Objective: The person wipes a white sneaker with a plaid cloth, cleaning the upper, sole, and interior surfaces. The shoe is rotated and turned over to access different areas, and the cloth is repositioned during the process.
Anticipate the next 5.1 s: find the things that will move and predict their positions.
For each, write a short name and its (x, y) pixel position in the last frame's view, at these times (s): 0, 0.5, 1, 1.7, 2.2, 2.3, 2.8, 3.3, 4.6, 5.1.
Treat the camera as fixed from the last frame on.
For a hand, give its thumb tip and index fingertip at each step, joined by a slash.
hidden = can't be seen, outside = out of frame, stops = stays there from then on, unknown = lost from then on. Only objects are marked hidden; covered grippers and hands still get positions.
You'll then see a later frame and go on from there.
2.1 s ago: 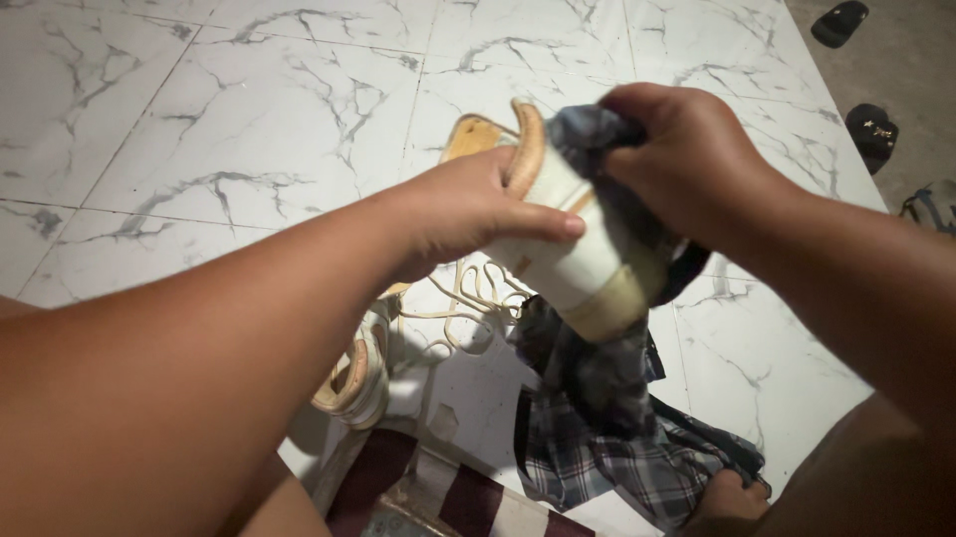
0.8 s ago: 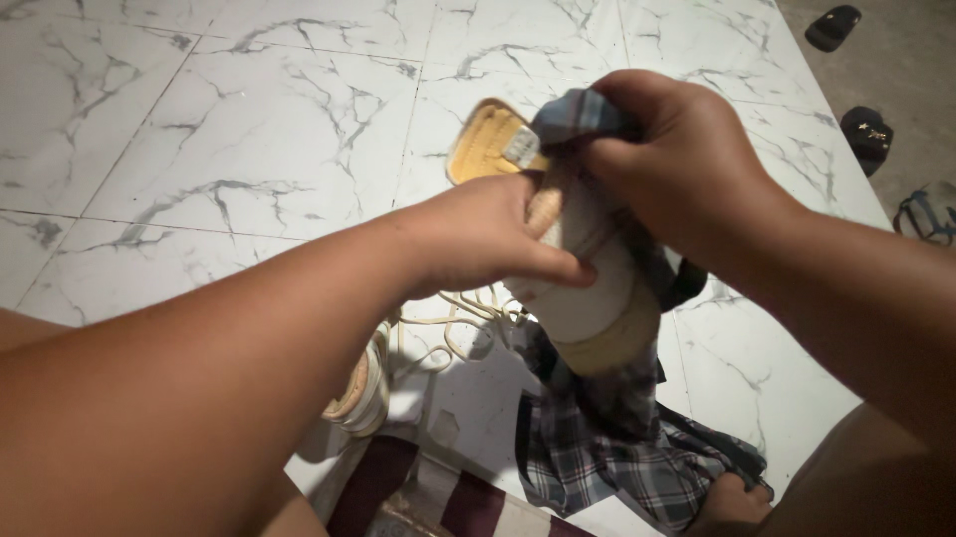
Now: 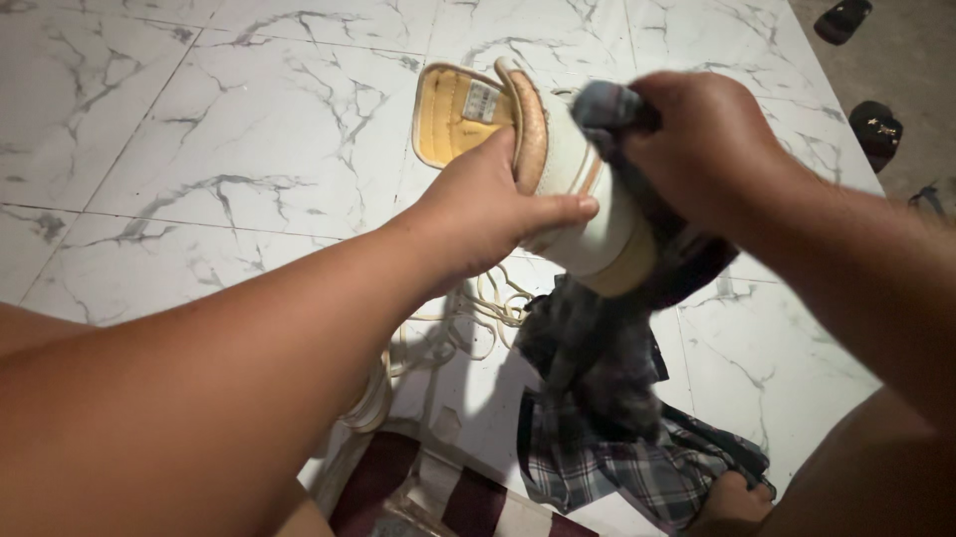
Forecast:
white sneaker with tan lining: (560, 176) (545, 155) (509, 140) (566, 155) (566, 171) (550, 165) (544, 165) (544, 166) (549, 180) (555, 170)
left hand: (587, 211)/(543, 162) (581, 183)/(541, 148) (557, 170)/(522, 135) (599, 206)/(540, 138) (597, 220)/(552, 156) (578, 215)/(540, 153) (593, 211)/(548, 155) (564, 214)/(543, 164) (574, 226)/(551, 182) (585, 209)/(538, 153)
right hand: (630, 150)/(622, 103) (620, 145)/(610, 98) (540, 137)/(542, 120) (618, 123)/(619, 81) (609, 128)/(612, 91) (591, 122)/(590, 88) (580, 124)/(572, 81) (586, 123)/(587, 87) (577, 130)/(578, 80) (588, 128)/(595, 102)

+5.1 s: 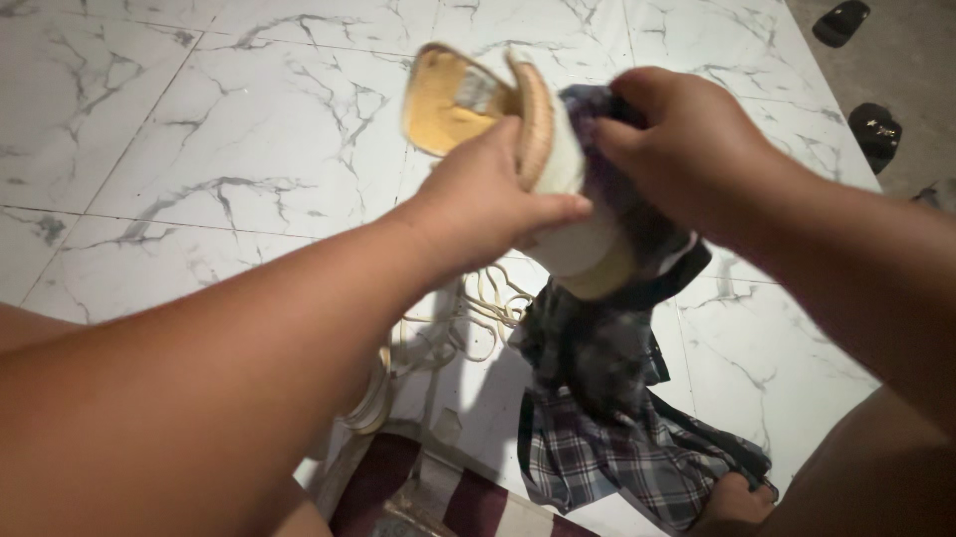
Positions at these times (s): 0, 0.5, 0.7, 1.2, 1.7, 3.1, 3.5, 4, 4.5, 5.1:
white sneaker with tan lining: (556, 172) (567, 168) (564, 157) (567, 237) (535, 167) (558, 160) (539, 204) (531, 203) (514, 210) (564, 225)
dark plaid cloth: (609, 343) (609, 344) (596, 343) (606, 367) (598, 349) (616, 328) (605, 364) (602, 371) (596, 371) (595, 386)
left hand: (586, 210)/(538, 154) (592, 206)/(549, 138) (595, 173)/(557, 121) (557, 159)/(563, 184) (528, 178)/(518, 170) (553, 184)/(550, 176) (544, 119)/(558, 151) (519, 91)/(567, 131) (467, 64)/(533, 134) (581, 134)/(587, 177)
right hand: (589, 129)/(595, 104) (617, 144)/(623, 134) (622, 132)/(622, 119) (574, 173)/(563, 116) (572, 144)/(593, 120) (607, 118)/(599, 77) (568, 138)/(572, 93) (567, 147)/(569, 119) (550, 184)/(548, 144) (617, 127)/(625, 117)

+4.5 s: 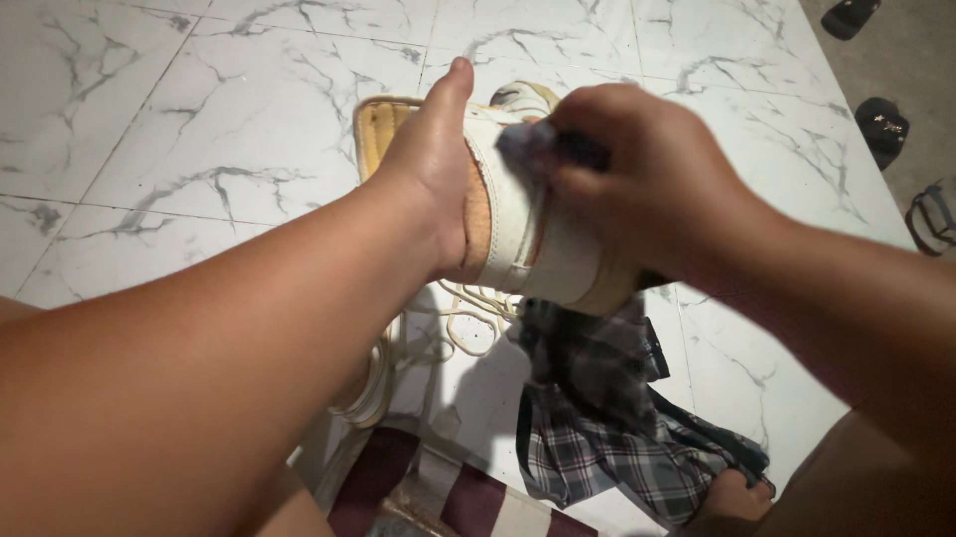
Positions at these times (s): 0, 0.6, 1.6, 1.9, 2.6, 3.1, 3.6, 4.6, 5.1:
white sneaker with tan lining: (515, 201) (566, 217) (545, 130) (559, 100) (497, 129) (513, 181) (514, 151) (529, 206) (516, 160)
dark plaid cloth: (597, 365) (596, 380) (580, 359) (576, 359) (578, 366) (588, 323) (567, 330) (590, 339) (571, 322)
left hand: (468, 52)/(535, 124) (584, 123)/(590, 168) (591, 162)/(574, 223) (475, 118)/(536, 98) (578, 103)/(579, 168) (492, 84)/(556, 107) (498, 26)/(544, 44) (538, 103)/(574, 128) (560, 104)/(541, 116)
right hand: (552, 175)/(551, 134) (621, 117)/(629, 107) (584, 152)/(617, 123) (585, 165)/(628, 112) (548, 187)/(574, 122) (580, 72)/(614, 34) (539, 142)/(549, 83) (574, 121)/(579, 73) (587, 86)/(597, 66)

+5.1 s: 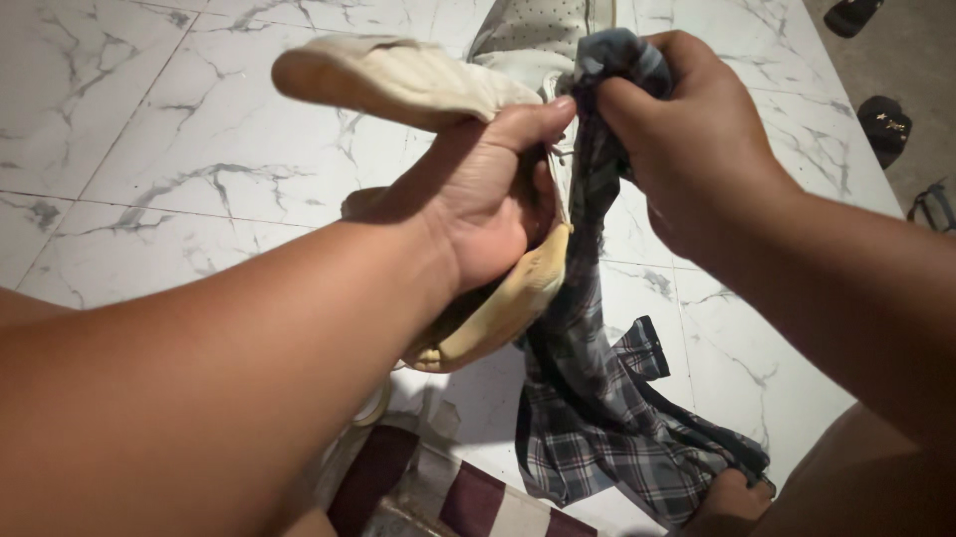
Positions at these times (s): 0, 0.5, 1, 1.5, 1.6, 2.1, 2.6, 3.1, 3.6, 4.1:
white sneaker with tan lining: (523, 157) (494, 146) (509, 146) (520, 148) (518, 154) (528, 157) (514, 158) (544, 174) (529, 234) (538, 238)
dark plaid cloth: (575, 321) (586, 338) (581, 338) (598, 340) (594, 342) (598, 349) (591, 346) (604, 303) (599, 317) (584, 350)
left hand: (569, 101)/(549, 113) (592, 164)/(583, 163) (591, 193)/(592, 191) (581, 199)/(585, 190) (530, 242)/(557, 210) (555, 254)/(581, 235) (542, 146)/(533, 136) (527, 134)/(518, 173) (519, 161)/(495, 190) (535, 185)/(523, 206)
right hand: (597, 84)/(606, 63) (566, 128)/(576, 67) (577, 153)/(582, 93) (579, 136)/(575, 118) (577, 147)/(586, 116) (591, 124)/(584, 86) (620, 203)/(629, 189) (692, 10)/(684, 14) (601, 89)/(599, 63) (585, 155)/(572, 134)

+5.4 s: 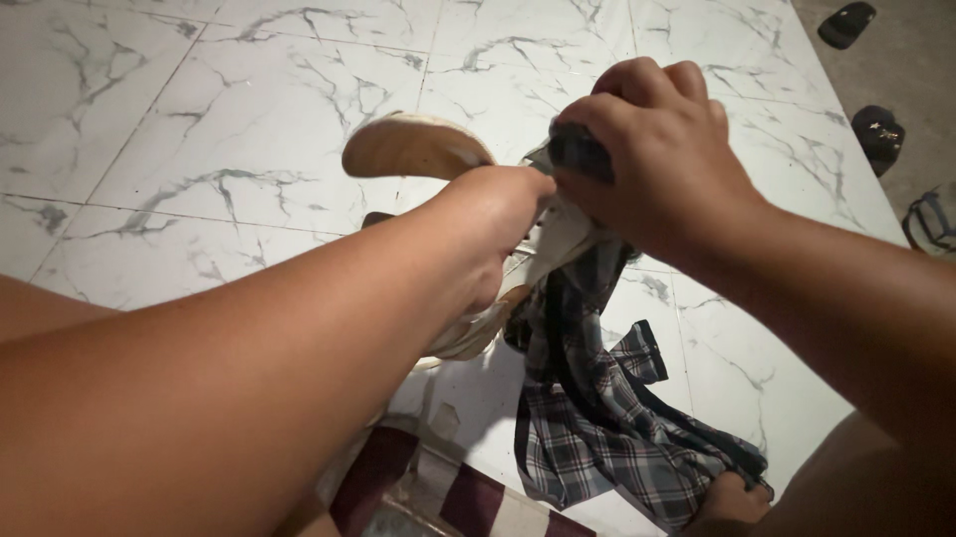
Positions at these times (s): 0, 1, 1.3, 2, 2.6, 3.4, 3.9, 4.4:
white sneaker with tan lining: (535, 246) (552, 202) (548, 198) (515, 243) (513, 246) (507, 239) (516, 222) (514, 161)
dark plaid cloth: (580, 351) (598, 325) (614, 302) (610, 294) (600, 308) (582, 337) (581, 321) (570, 313)
left hand: (548, 176)/(557, 201) (549, 165)/(540, 187) (542, 145)/(519, 178) (540, 156)/(575, 182) (528, 136)/(567, 160) (520, 116)/(566, 139) (526, 124)/(565, 142) (531, 162)/(531, 173)
right hand: (570, 181)/(570, 124) (610, 137)/(595, 55) (635, 76)/(652, 41) (628, 107)/(645, 59) (616, 136)/(623, 68) (551, 165)/(561, 115) (588, 106)/(595, 66) (606, 125)/(599, 90)

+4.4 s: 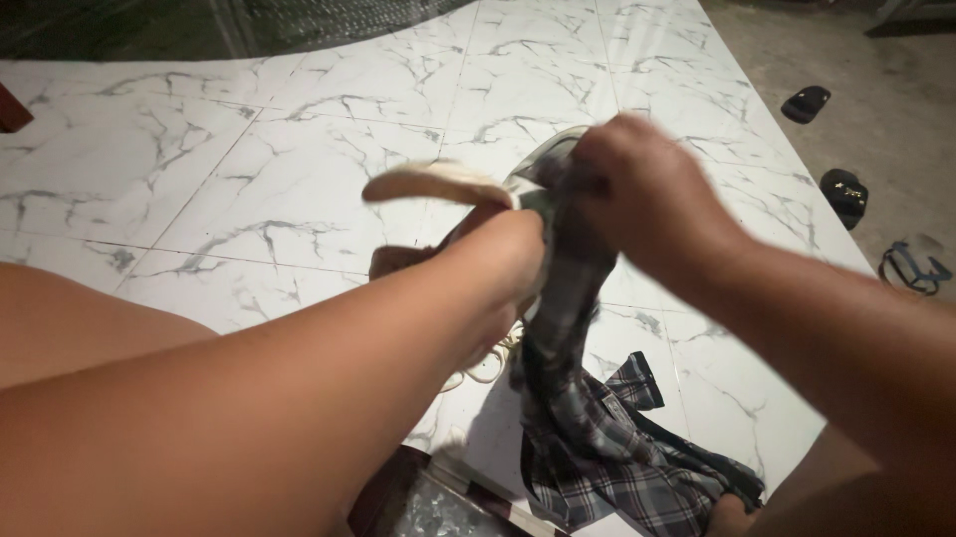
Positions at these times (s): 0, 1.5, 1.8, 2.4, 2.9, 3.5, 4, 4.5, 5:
white sneaker with tan lining: (515, 224) (533, 200) (543, 201) (529, 188) (514, 192) (516, 208) (514, 194) (518, 197) (515, 208)
dark plaid cloth: (565, 351) (588, 320) (572, 328) (568, 343) (572, 336) (558, 350) (572, 342) (591, 342) (591, 349)
left hand: (529, 224)/(530, 234) (516, 200)/(514, 198) (525, 163)/(521, 186) (508, 103)/(545, 147) (491, 108)/(523, 144) (486, 129)/(509, 177) (474, 117)/(514, 157) (480, 119)/(531, 158) (480, 129)/(517, 176)
right hand: (588, 196)/(581, 170) (677, 129)/(679, 100) (676, 94)/(650, 99) (615, 132)/(592, 136) (624, 132)/(589, 137) (616, 155)/(578, 169) (607, 143)/(585, 165) (623, 124)/(605, 148) (615, 138)/(589, 162)

